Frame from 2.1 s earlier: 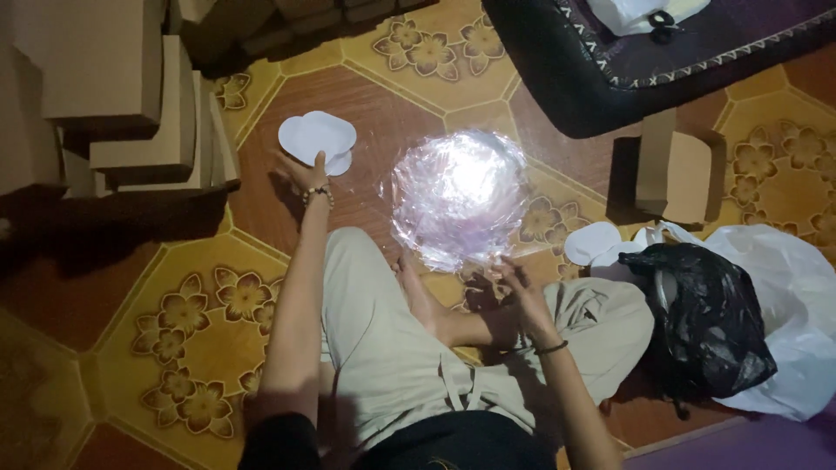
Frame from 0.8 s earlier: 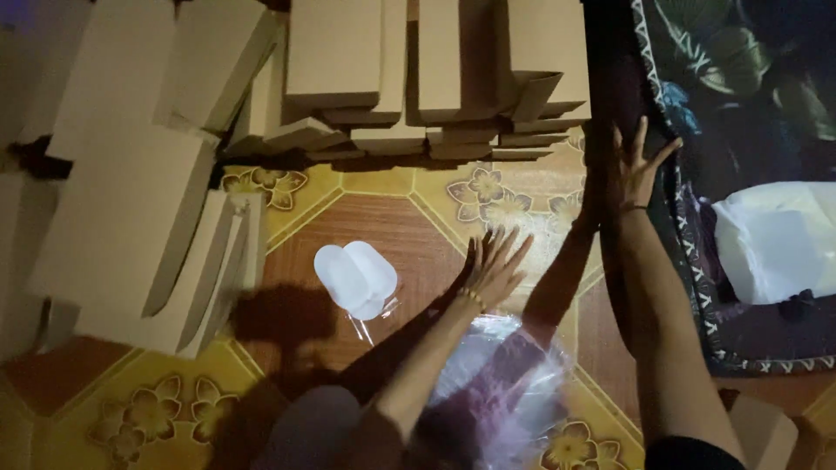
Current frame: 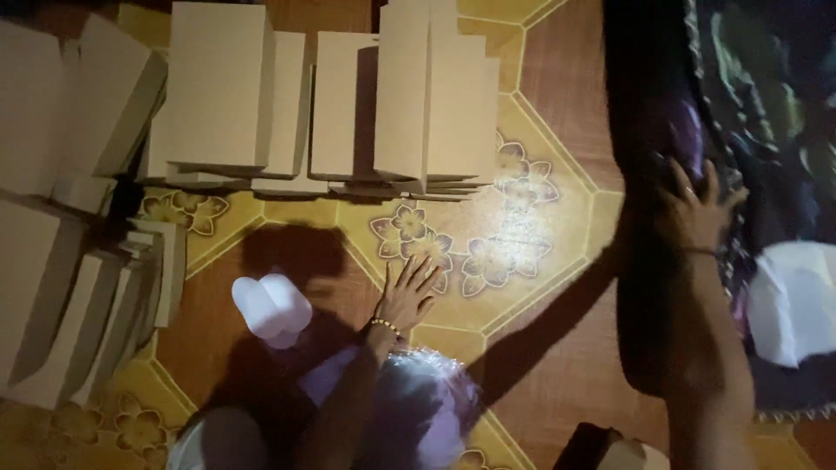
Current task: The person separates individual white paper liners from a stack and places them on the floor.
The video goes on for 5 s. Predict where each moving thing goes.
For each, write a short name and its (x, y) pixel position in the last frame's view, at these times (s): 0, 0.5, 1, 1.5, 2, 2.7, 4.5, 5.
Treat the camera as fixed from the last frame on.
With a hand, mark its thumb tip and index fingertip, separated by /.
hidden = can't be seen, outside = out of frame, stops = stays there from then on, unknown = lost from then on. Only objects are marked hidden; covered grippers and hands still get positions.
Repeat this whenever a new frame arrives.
dark floral mattress: (738, 183) (765, 179) (768, 237) stops
left hand: (436, 298)/(440, 266) (419, 304)/(420, 269) (430, 282)/(433, 247) (414, 280)/(410, 246) (382, 318)/(373, 285) (429, 349)/(440, 332) (431, 336)/(421, 324) (409, 336)/(414, 330)
right hand: (656, 209)/(657, 182) (731, 232)/(750, 199) (676, 214)/(693, 207) (535, 366)/(572, 343) (512, 273)/(524, 256) (646, 292)/(650, 287) unknown

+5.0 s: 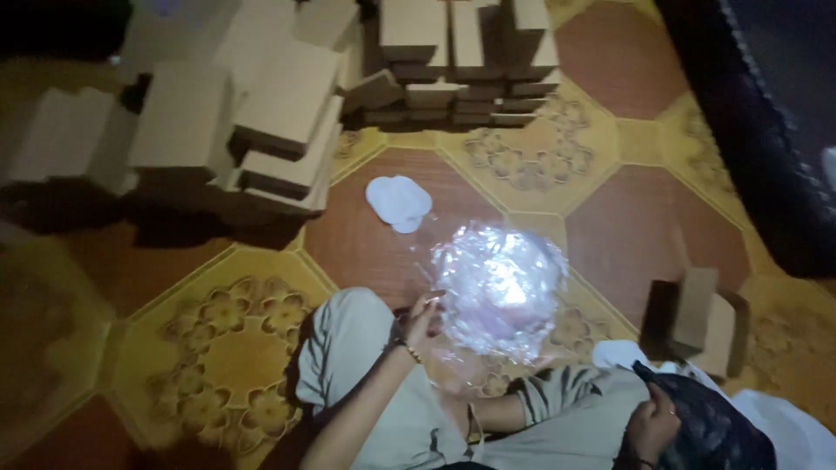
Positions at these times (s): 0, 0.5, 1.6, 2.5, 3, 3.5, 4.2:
white oval paper liner: (618, 355) (618, 355) (623, 325) (611, 313) (618, 320) (611, 333) (606, 327)
clear plastic sleeve: hidden (437, 303) (415, 268) (388, 269) (337, 325) (341, 319) (350, 299)
left hand: (436, 302)/(440, 298) (436, 317)/(430, 307) (435, 293)/(419, 271) (379, 307)/(380, 291) (352, 359)/(351, 323) (346, 344)/(342, 317) (346, 298)/(349, 297)
right hand: (652, 406)/(649, 384) (625, 366)/(624, 348) (615, 352)/(618, 339) (610, 320)/(620, 305) (628, 318)/(637, 316) (609, 348)/(622, 336) (617, 339)/(614, 313)

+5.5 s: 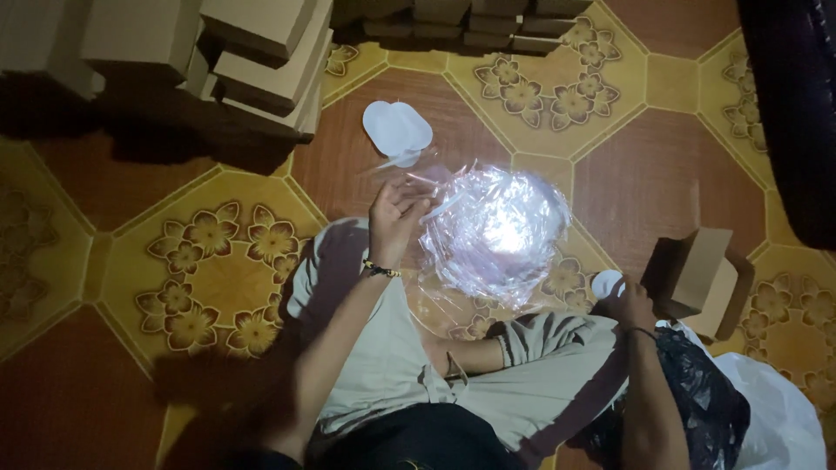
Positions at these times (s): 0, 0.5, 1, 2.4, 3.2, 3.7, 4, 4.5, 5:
white oval paper liner: (607, 286) (612, 281) (616, 282) (549, 244) (525, 254) (495, 251) (500, 252) (496, 253) (502, 257)
clear plastic sleeve: (411, 176) (410, 180) (409, 181) (419, 197) (440, 187) (456, 209) (456, 209) (452, 211) (472, 225)
left hand: (425, 202)/(411, 179) (423, 203)/(418, 185) (418, 210)/(412, 193) (428, 220)/(421, 203) (452, 207)/(449, 191) (466, 224)/(468, 207) (464, 226)/(466, 206) (469, 236)/(468, 211) (484, 252)/(482, 198)
right hand: (616, 296)/(625, 274) (625, 282)/(634, 275) (619, 295)/(628, 292) (558, 251)/(555, 255) (539, 253)/(542, 247) (514, 246)/(518, 241) (521, 247)/(524, 236) (511, 247)/(519, 232) (514, 245)/(522, 242)

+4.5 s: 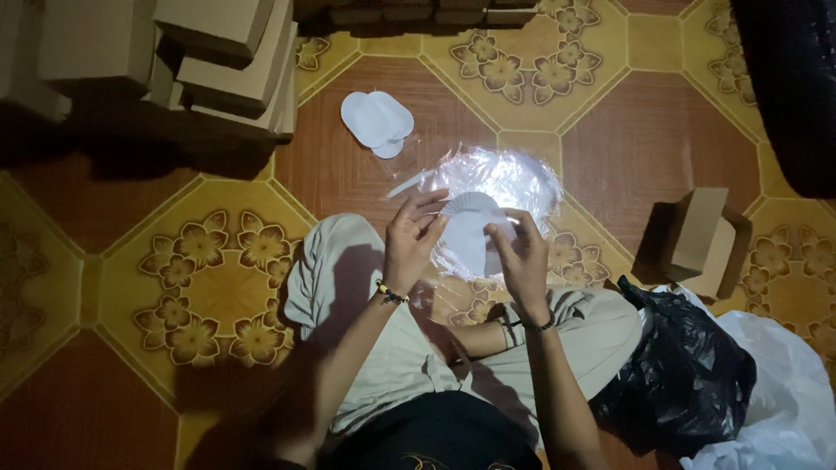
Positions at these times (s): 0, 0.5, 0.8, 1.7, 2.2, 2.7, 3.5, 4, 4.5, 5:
white oval paper liner: (474, 234) (481, 237) (478, 237) (479, 231) (477, 227) (468, 221) (460, 226) (454, 222) (459, 222) (468, 207)
clear plastic sleeve: (425, 196) (445, 208) (442, 207) (460, 222) (464, 222) (460, 218) (455, 219) (450, 217) (454, 215) (462, 204)
left hand: (445, 219)/(441, 193) (460, 234)/(452, 179) (450, 226)/(440, 175) (452, 222)/(444, 177) (469, 237)/(454, 184) (462, 231)/(451, 204) (461, 225)/(446, 182) (455, 198)/(441, 179) (427, 177)/(451, 178) (457, 218)/(441, 181)
right hand: (489, 225)/(496, 209) (492, 223)/(500, 219) (492, 224)/(502, 222) (496, 237)/(503, 221) (492, 233)/(500, 225) (490, 236)/(501, 239) (485, 238)/(488, 234) (474, 245)/(484, 246) (477, 241)/(486, 245) (480, 233)/(491, 230)

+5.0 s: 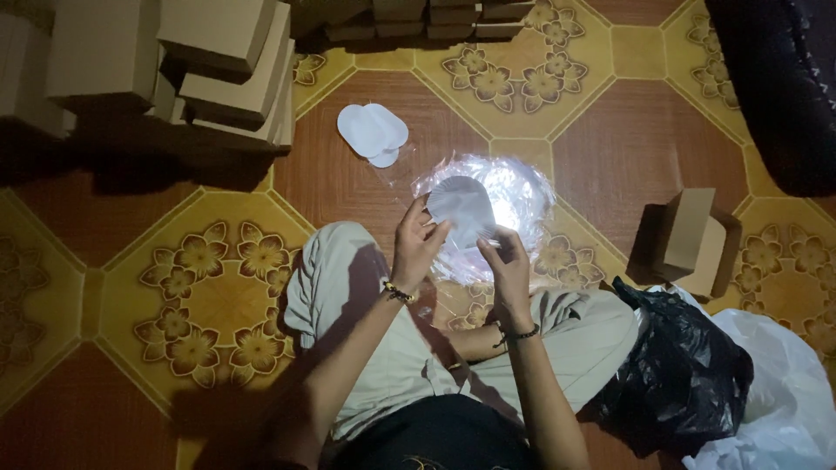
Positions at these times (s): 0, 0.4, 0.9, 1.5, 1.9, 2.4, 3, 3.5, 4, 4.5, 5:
white oval paper liner: (461, 213) (461, 220) (458, 225) (460, 228) (462, 226) (460, 228) (467, 224) (452, 219) (372, 142) (380, 128) (380, 128)
clear plastic sleeve: (456, 210) (456, 215) (454, 220) (456, 224) (458, 224) (458, 225) (465, 223) (452, 219) (372, 143) (381, 130) (381, 130)
left hand: (451, 224)/(435, 189) (455, 219)/(433, 175) (462, 219)/(436, 176) (451, 203)/(449, 185) (463, 213)/(450, 183) (462, 214)/(450, 187) (466, 223)/(451, 196) (445, 243)/(432, 219) (368, 167)/(354, 158) (409, 178)/(393, 159) (465, 229)/(457, 205)
right hand: (474, 238)/(485, 235) (465, 239)/(473, 242) (461, 248)/(468, 240) (465, 248)/(469, 240) (473, 243)/(480, 253) (468, 245)/(479, 255) (476, 243)/(487, 254) (470, 244)/(476, 236) (502, 260)/(504, 249) (608, 276)/(614, 267) (613, 287)/(618, 279)

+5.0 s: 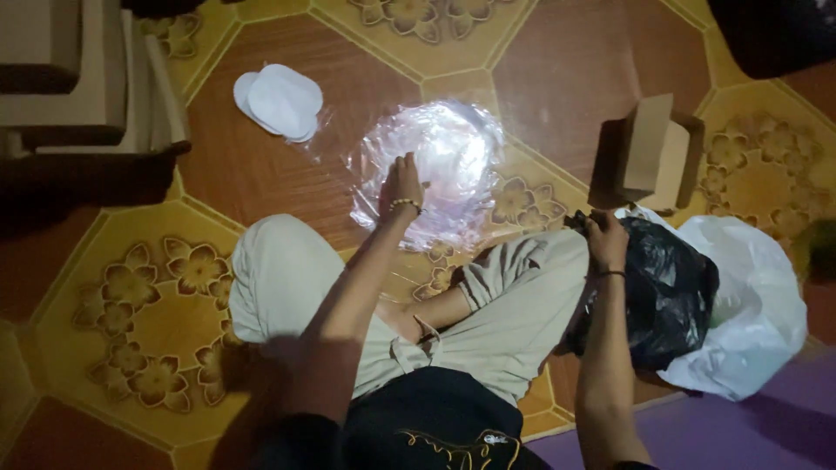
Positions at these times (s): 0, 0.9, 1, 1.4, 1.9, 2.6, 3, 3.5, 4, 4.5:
white oval paper liner: hidden hidden hidden (611, 228) (613, 236) (585, 198) (506, 203) (444, 253) (430, 225) (408, 185)
clear plastic sleeve: hidden (389, 163) (390, 162) (386, 168) (346, 148) (328, 153) (339, 161) (328, 162) (366, 185) (383, 221)
black plastic bag: (653, 290) (664, 300) (666, 311) (648, 340) stops
left hand: (424, 184)/(411, 158) (384, 185)/(393, 170) (384, 190)/(390, 169) (387, 182)/(374, 163) (366, 164)/(347, 124) (400, 185)/(338, 116) (406, 181)/(339, 123) (396, 176)/(353, 133) (390, 203)/(381, 163) (400, 234)/(424, 209)
right hand: (587, 221)/(591, 211) (606, 244)/(609, 246) (606, 254)/(607, 261) (610, 225)/(617, 212) (623, 224)/(629, 222) (610, 220)/(624, 213) (541, 223)/(552, 215) (472, 240)/(466, 240) (464, 215)/(456, 217) (448, 189)/(448, 187)

